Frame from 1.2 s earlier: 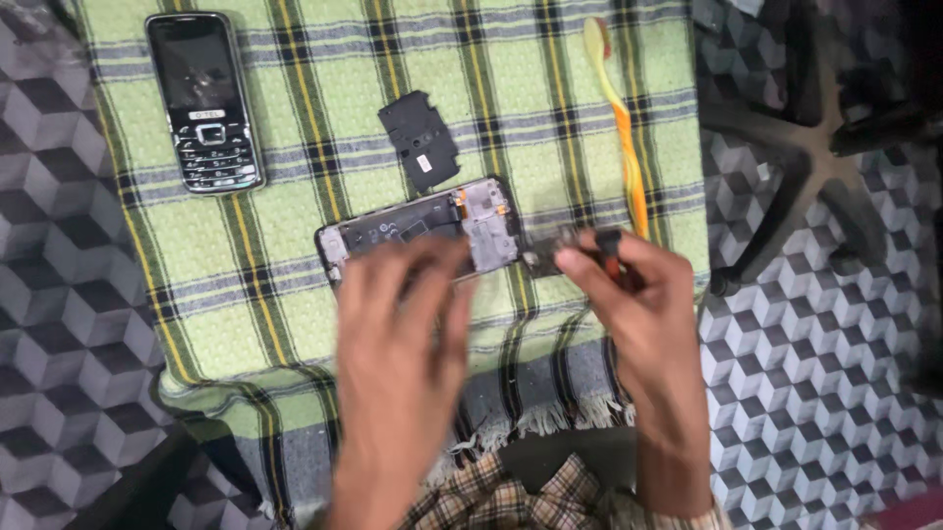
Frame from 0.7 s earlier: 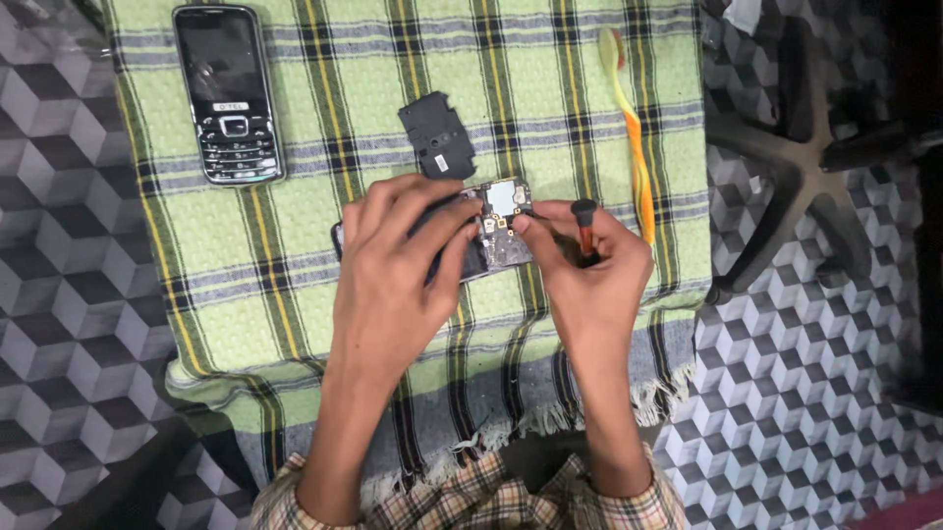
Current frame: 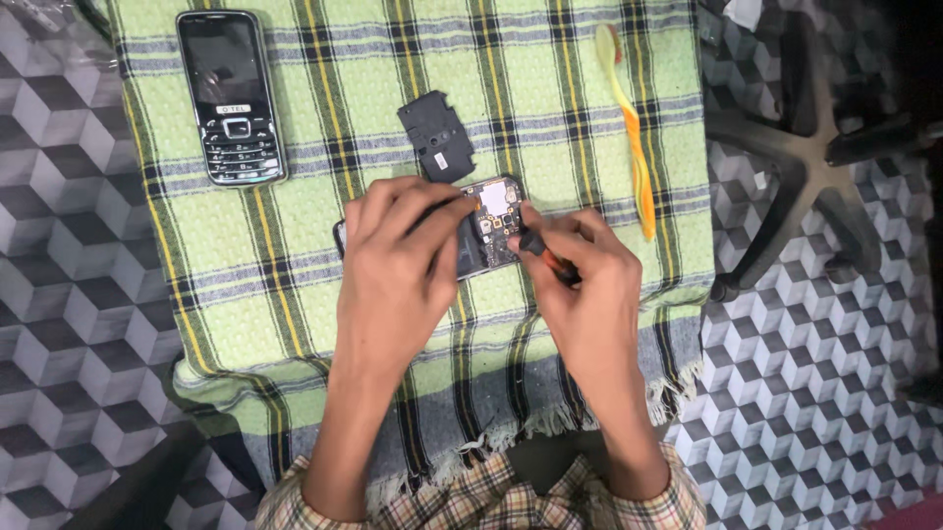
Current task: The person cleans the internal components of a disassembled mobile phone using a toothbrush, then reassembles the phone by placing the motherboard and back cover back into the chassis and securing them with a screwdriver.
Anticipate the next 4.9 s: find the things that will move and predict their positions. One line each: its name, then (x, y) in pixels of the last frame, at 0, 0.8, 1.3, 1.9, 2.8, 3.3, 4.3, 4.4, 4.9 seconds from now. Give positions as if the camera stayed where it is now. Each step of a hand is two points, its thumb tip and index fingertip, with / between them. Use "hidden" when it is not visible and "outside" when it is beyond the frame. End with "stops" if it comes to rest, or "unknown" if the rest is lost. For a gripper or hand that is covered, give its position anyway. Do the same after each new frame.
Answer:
orange and black screwdriver: (550, 259) (577, 263) stops
left hand: (452, 240)/(465, 205) (452, 247)/(474, 199) (432, 246)/(465, 203) (461, 217)/(466, 193) (440, 237)/(465, 198) (444, 245)/(469, 203) (426, 224)/(454, 203) (427, 222)/(454, 191) (446, 227)/(463, 201)

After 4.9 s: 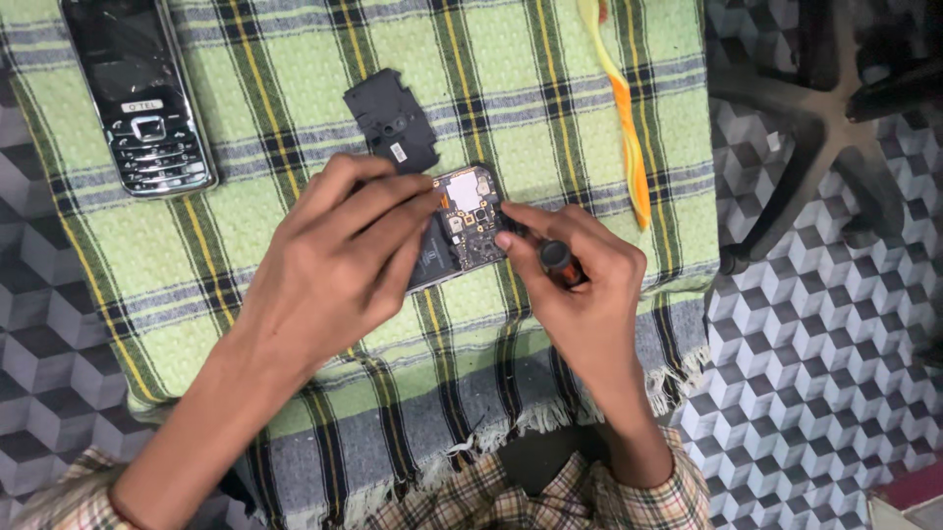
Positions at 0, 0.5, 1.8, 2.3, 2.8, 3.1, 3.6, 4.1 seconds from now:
orange and black screwdriver: (561, 265) (559, 265) (548, 262) (549, 265) (503, 253) (480, 256) (478, 261) (485, 253)
left hand: (415, 229)/(432, 198) (418, 210)/(440, 192) (394, 189)/(408, 191) (399, 286)/(423, 210) (403, 282)/(423, 210) (408, 283)/(424, 207) stops
right hand: (507, 235)/(514, 203) (505, 237)/(511, 205) (496, 234)/(501, 202) (502, 234)/(499, 196) (522, 236)/(460, 196) (509, 228)/(453, 197) (509, 250)/(445, 201) (521, 243)/(445, 190)

